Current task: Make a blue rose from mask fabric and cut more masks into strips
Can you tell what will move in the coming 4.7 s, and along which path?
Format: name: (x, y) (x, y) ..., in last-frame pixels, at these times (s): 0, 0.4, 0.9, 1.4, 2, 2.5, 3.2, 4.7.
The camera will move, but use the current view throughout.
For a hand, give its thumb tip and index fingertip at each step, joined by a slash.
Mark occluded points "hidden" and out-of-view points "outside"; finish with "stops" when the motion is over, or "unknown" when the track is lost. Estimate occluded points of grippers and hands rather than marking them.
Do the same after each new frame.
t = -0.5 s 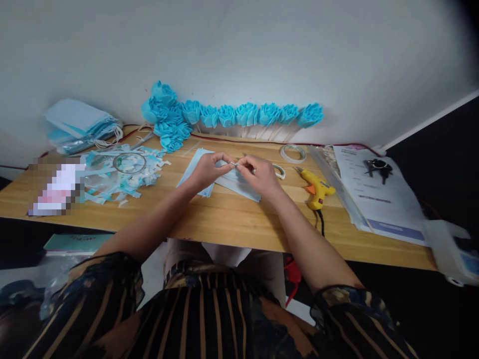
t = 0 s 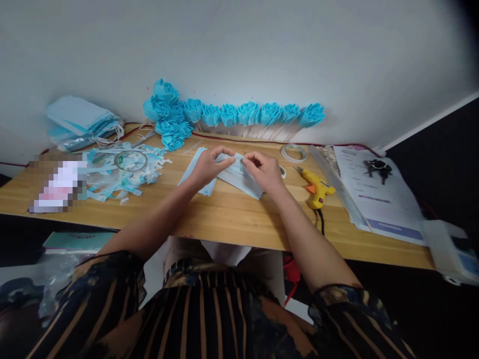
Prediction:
light blue mask fabric piece: (239, 177) (239, 181) (240, 184) (238, 181) (239, 182) (236, 176) (236, 179) (244, 189)
thin white nose wire strip: hidden hidden hidden hidden hidden (216, 142) (213, 140) (251, 161)
left hand: (234, 160)/(232, 159) (233, 159)/(232, 160) (235, 163)/(232, 164) (233, 159)/(229, 160) (236, 164)/(232, 164) (225, 148)/(223, 153) (223, 145)/(216, 152) (243, 171)/(239, 172)
right hand: (242, 161)/(242, 165) (240, 163)/(240, 166) (239, 165)/(239, 169) (239, 163)/(239, 165) (239, 164)/(240, 168) (242, 162)/(242, 166) (240, 164)/(240, 168) (257, 144)/(257, 158)

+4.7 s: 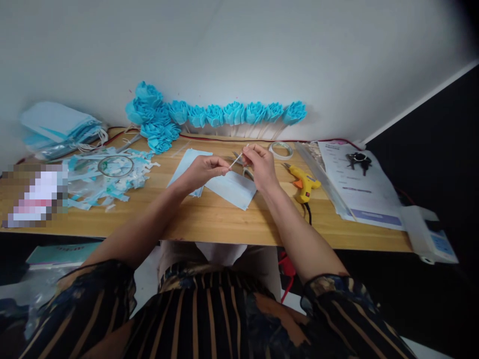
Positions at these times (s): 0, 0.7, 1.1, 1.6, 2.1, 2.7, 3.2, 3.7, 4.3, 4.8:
thin white nose wire strip: (237, 160) (237, 159) (236, 153) (179, 118) (178, 149) (183, 148) stops
left hand: (231, 170)/(227, 171) (230, 174)/(231, 171) (229, 174)/(229, 171) (172, 133)/(175, 130) (175, 149)/(172, 154) (180, 150)/(173, 154) (176, 150)/(174, 152) (210, 163)/(213, 159) (226, 191)/(225, 189) (224, 191)/(224, 189)
right hand: (242, 143)/(244, 157) (237, 147)/(239, 159) (228, 157)/(233, 162) (250, 136)/(245, 147) (245, 139)/(241, 150) (245, 140)/(241, 151) (236, 158)/(235, 164) (235, 170)/(233, 173) (295, 160)/(299, 156) (315, 191)/(324, 180)

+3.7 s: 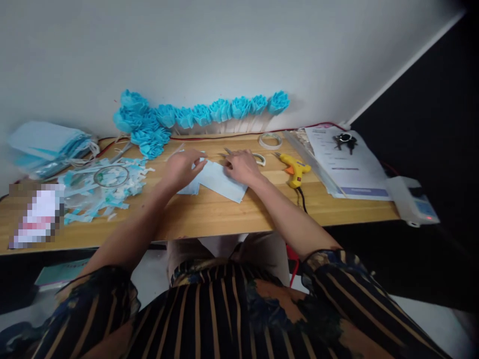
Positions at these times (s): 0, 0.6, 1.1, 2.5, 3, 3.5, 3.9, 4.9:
white-handled scissors: (250, 160) (250, 160) (250, 160) (250, 160) (250, 160) (250, 160) (250, 160) (262, 181)
long pale stick: (323, 172) (323, 172) (323, 172) (323, 172) (339, 167) (333, 164) (325, 166) (325, 166)
left hand: (204, 162)/(206, 157) (222, 187)/(221, 185) (221, 187)/(221, 185) (221, 182)/(217, 184) (222, 184)/(216, 185) (223, 185)/(217, 186) (224, 184)/(221, 184) (191, 164)/(197, 165)
right hand: (228, 165)/(228, 168) (284, 148)/(287, 143) (306, 175)/(314, 163) (341, 182)/(339, 174) (336, 183)/(335, 182) (346, 174)/(340, 171) (266, 169)/(260, 162) (248, 171)/(252, 168)

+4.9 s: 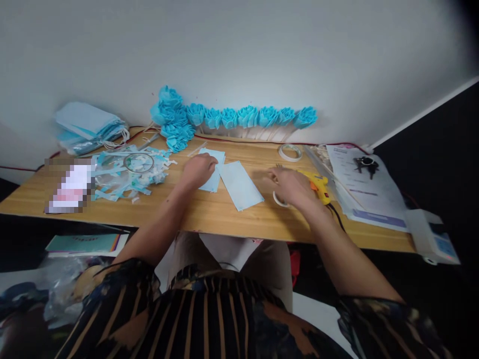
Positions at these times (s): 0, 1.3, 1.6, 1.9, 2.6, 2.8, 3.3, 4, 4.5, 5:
light blue mask fabric piece: (240, 184) (244, 159) (244, 166) (246, 171) (237, 156) (238, 159) (250, 160) (262, 153) (248, 164) (243, 174)
left hand: (212, 163)/(217, 165) (238, 163)/(240, 155) (240, 168)/(242, 162) (245, 168)/(245, 167) (234, 153)/(234, 153) (240, 163)/(238, 159) (245, 177)/(243, 174) (238, 163)/(245, 161) (244, 166)/(246, 165) (245, 175)/(240, 179)
right hand: (266, 178)/(270, 176) (258, 151)/(251, 151) (265, 147)/(257, 150) (260, 153)/(260, 152) (244, 168)/(243, 157) (249, 161)/(246, 154) (257, 155)/(258, 153) (272, 148)/(274, 145) (256, 157)/(256, 149) (252, 159)/(250, 156)

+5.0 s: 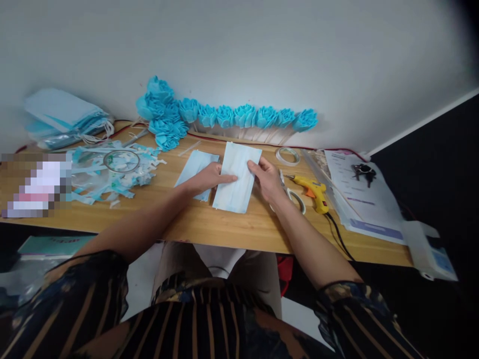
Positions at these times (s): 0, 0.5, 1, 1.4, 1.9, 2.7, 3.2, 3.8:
light blue mask fabric piece: (237, 177) (238, 179) (236, 179) (234, 171) (232, 170) (236, 170) (222, 159) (223, 160)
left hand: (239, 179)/(233, 182) (238, 167)/(234, 179) (237, 171)/(232, 178) (233, 160)/(233, 170) unknown
right hand: (247, 162)/(245, 159) (247, 162)/(246, 160) (253, 158)/(247, 163) (251, 159)/(249, 170) (248, 160)/(250, 170) (259, 154)/(250, 161) (282, 197)/(291, 180) (316, 197)/(323, 186)

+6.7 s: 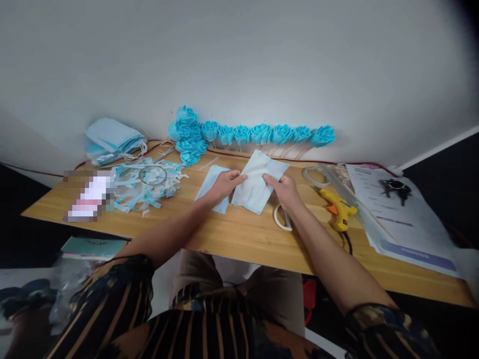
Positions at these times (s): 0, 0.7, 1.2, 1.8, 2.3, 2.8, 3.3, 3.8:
light blue mask fabric piece: (259, 182) (265, 185) (267, 175) (263, 167) (262, 159) (265, 156) (279, 155) (276, 156)
left hand: (251, 176)/(243, 183) (258, 193)/(251, 198) (255, 189)/(251, 190) (250, 177)/(247, 182) (251, 175)/(244, 184) (255, 184)/(245, 188) (250, 174)/(246, 181) (246, 179)/(244, 182)
right hand: (261, 175)/(262, 180) (273, 169)/(273, 170) (283, 166)/(273, 167) (267, 174)/(264, 175) (259, 182)/(258, 179) (259, 180)/(260, 181) (265, 175)/(267, 176) (265, 175)/(267, 176)

